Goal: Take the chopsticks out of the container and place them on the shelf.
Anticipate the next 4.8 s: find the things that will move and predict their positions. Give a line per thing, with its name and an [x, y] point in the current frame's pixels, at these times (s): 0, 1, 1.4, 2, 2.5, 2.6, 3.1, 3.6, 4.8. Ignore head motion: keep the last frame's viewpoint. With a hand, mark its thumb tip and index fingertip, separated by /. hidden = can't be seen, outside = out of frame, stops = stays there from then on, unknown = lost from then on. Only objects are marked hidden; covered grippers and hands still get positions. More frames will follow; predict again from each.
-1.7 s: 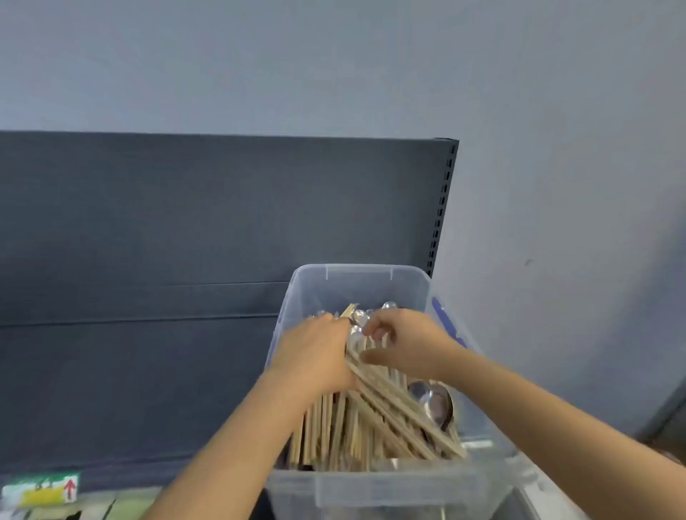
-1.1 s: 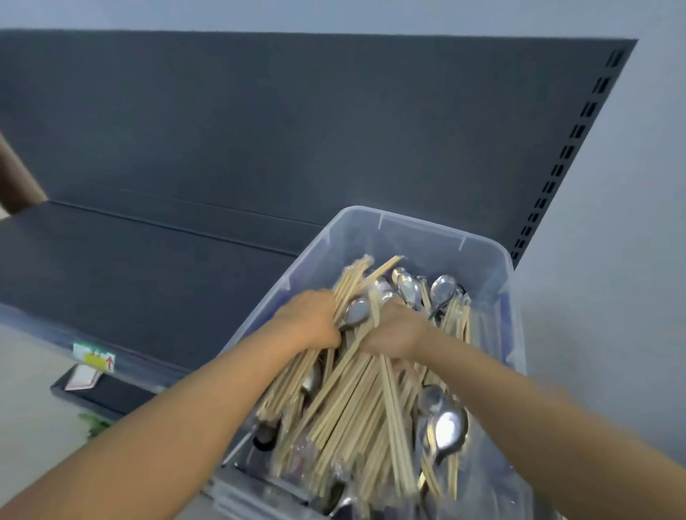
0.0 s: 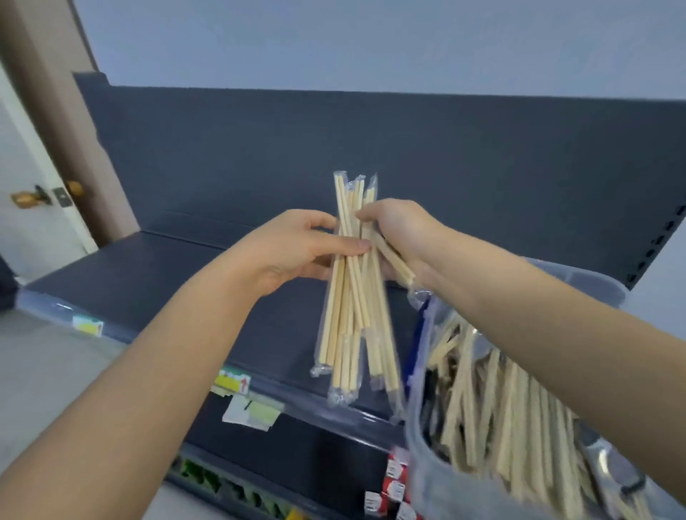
bunch of wrapped wooden chopsticks: [356, 289] [259, 313] [276, 305] stops
bunch of wrapped wooden chopsticks: hidden hidden hidden hidden [523, 424] [523, 424] [531, 412] [567, 318] [255, 302]
left hand: [369, 248]/[365, 241] [254, 301]/[270, 280] [252, 314]/[278, 290] [353, 301]/[391, 279] [512, 395]/[541, 361] [493, 397]/[523, 368] [510, 384]/[508, 360] [556, 307]/[545, 292] [250, 299]/[254, 293]
right hand: [358, 219]/[342, 233] [260, 291]/[271, 275] [270, 282]/[298, 290] [409, 316]/[430, 283] [545, 407]/[565, 392] [530, 413]/[568, 412] [515, 391]/[529, 394] [529, 282]/[511, 280] [269, 296]/[274, 292]

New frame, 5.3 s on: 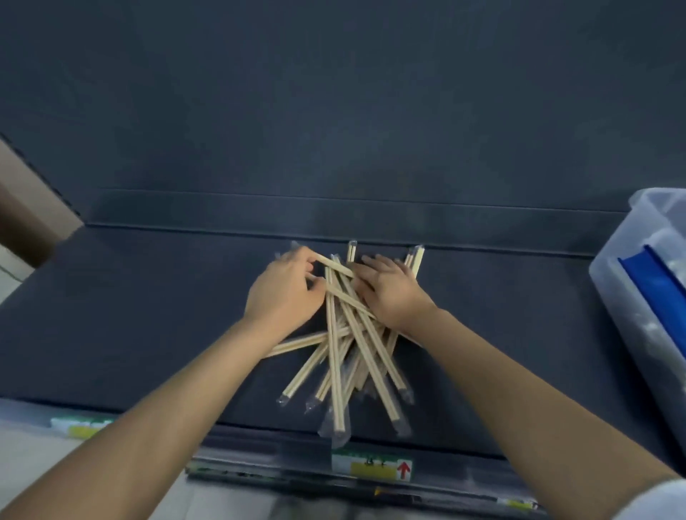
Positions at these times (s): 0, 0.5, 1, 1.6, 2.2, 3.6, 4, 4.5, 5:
bunch of wrapped wooden chopsticks: [348, 327] [368, 336] hidden hidden hidden hidden hidden hidden hidden
bunch of metal spoons: hidden hidden hidden outside outside outside outside outside [258, 488]
left hand: [318, 276]/[315, 259] [500, 248]/[496, 221] outside outside outside outside outside outside [189, 420]/[190, 424]
right hand: [355, 276]/[349, 261] [555, 239]/[557, 206] outside outside outside outside outside outside [229, 288]/[288, 344]

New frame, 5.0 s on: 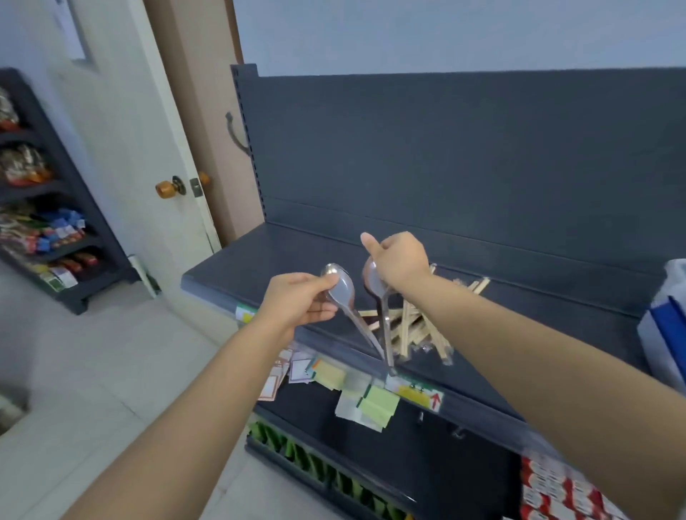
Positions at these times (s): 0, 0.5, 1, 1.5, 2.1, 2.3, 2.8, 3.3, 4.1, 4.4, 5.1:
bunch of metal spoons: [364, 306] [305, 268] [290, 262] [286, 254] stops
left hand: [340, 277]/[335, 286] [299, 248]/[294, 251] [287, 253]/[291, 243] [356, 259]/[373, 236] outside outside outside outside outside outside outside
right hand: [367, 234]/[390, 261] [313, 233]/[320, 246] [307, 245]/[312, 245] [380, 264]/[399, 254] outside outside outside outside outside outside outside

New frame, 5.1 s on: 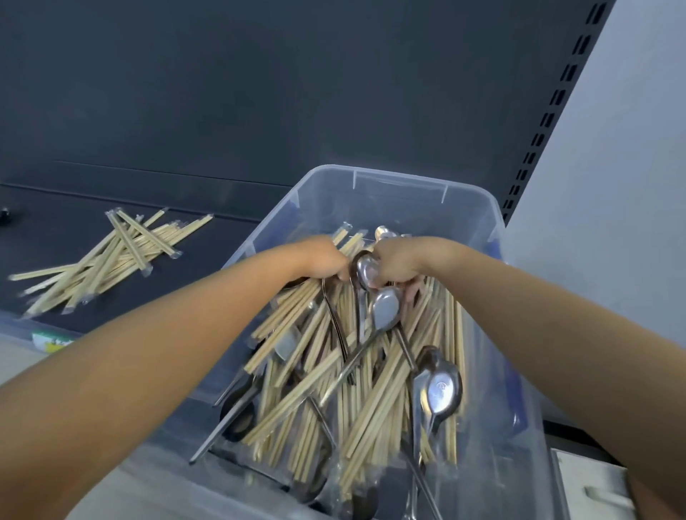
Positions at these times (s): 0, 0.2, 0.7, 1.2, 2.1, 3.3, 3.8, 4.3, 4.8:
small bunch of wrapped wooden chopsticks: [300, 295] [320, 265] [328, 237] [324, 178] outside [157, 242] [157, 242] hidden hidden
bunch of metal spoons: hidden hidden hidden hidden hidden hidden [341, 312] [345, 290] [360, 283]
left hand: [345, 280]/[335, 280] [341, 257]/[337, 257] [354, 208]/[355, 224] [330, 140]/[345, 145] outside [184, 196]/[205, 172] [344, 263]/[360, 241] [315, 272]/[332, 267] [342, 277]/[349, 266]
right hand: [376, 285]/[385, 283] [375, 271]/[381, 270] [368, 255]/[372, 252] [306, 220]/[302, 218] [38, 230]/[65, 253] [199, 172]/[216, 171] [341, 297]/[366, 283] [381, 288]/[383, 286] [383, 280]/[390, 279]

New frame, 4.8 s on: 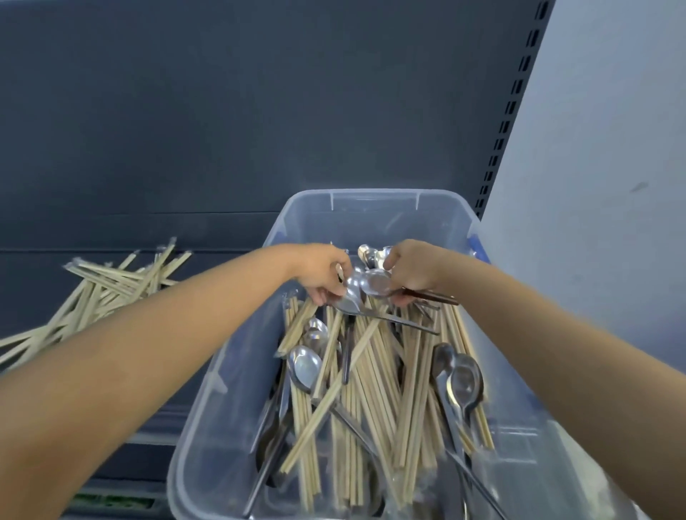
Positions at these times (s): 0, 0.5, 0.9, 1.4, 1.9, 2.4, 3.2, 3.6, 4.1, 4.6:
bunch of metal spoons: [367, 295] [373, 288] [232, 241] outside outside outside outside stops
left hand: [345, 293]/[348, 281] [351, 268]/[356, 262] [211, 220]/[221, 216] outside outside outside outside outside [57, 358]/[114, 295] [363, 272]/[354, 269]
right hand: [388, 289]/[391, 287] [355, 272]/[379, 291] [220, 234]/[232, 235] outside outside outside outside outside [9, 419]/[91, 352] [395, 327]/[413, 306]

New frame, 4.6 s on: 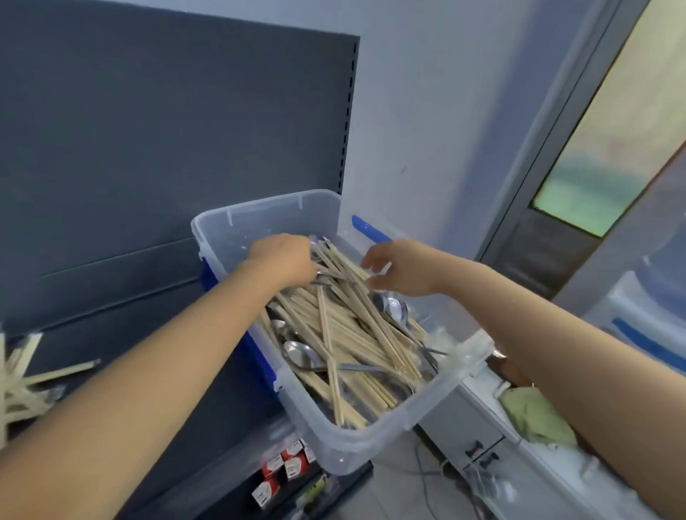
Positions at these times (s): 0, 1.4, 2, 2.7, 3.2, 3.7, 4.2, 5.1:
left hand: [312, 261]/[302, 262] [246, 257]/[254, 255] [236, 231]/[235, 224] unknown
right hand: [366, 282]/[362, 268] [295, 256]/[295, 253] [247, 238]/[250, 245] outside outside outside outside [383, 307]/[391, 292]

